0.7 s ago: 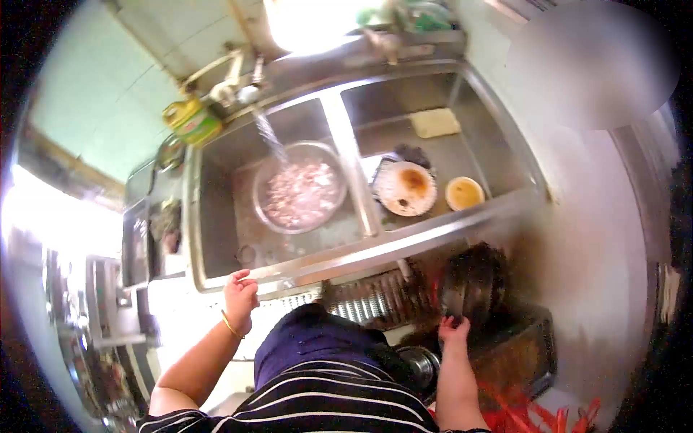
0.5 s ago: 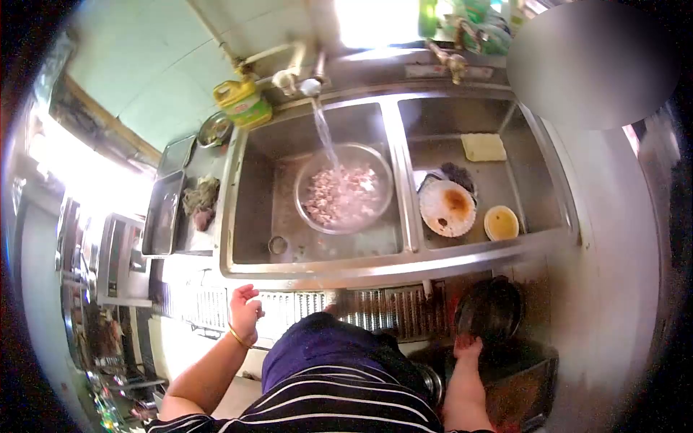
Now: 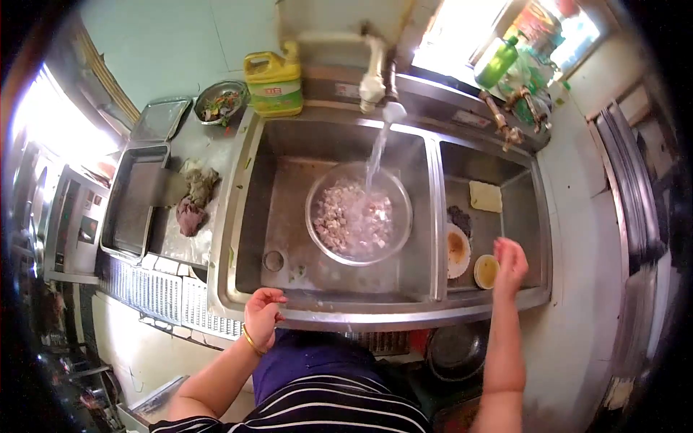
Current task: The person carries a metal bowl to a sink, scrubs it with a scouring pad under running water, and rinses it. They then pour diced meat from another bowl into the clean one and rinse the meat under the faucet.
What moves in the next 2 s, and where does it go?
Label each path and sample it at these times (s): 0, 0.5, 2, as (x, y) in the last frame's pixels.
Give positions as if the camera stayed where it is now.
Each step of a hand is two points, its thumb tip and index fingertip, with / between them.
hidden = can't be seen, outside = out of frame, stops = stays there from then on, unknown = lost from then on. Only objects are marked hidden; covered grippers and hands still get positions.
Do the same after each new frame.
round faucet knob: (394, 111) (398, 118) (424, 135)
left hand: (277, 309)/(278, 294) (236, 238)/(238, 230) (307, 199)/(305, 199)
right hand: (507, 250)/(503, 245) (388, 130)/(384, 127) (398, 236)/(404, 235)

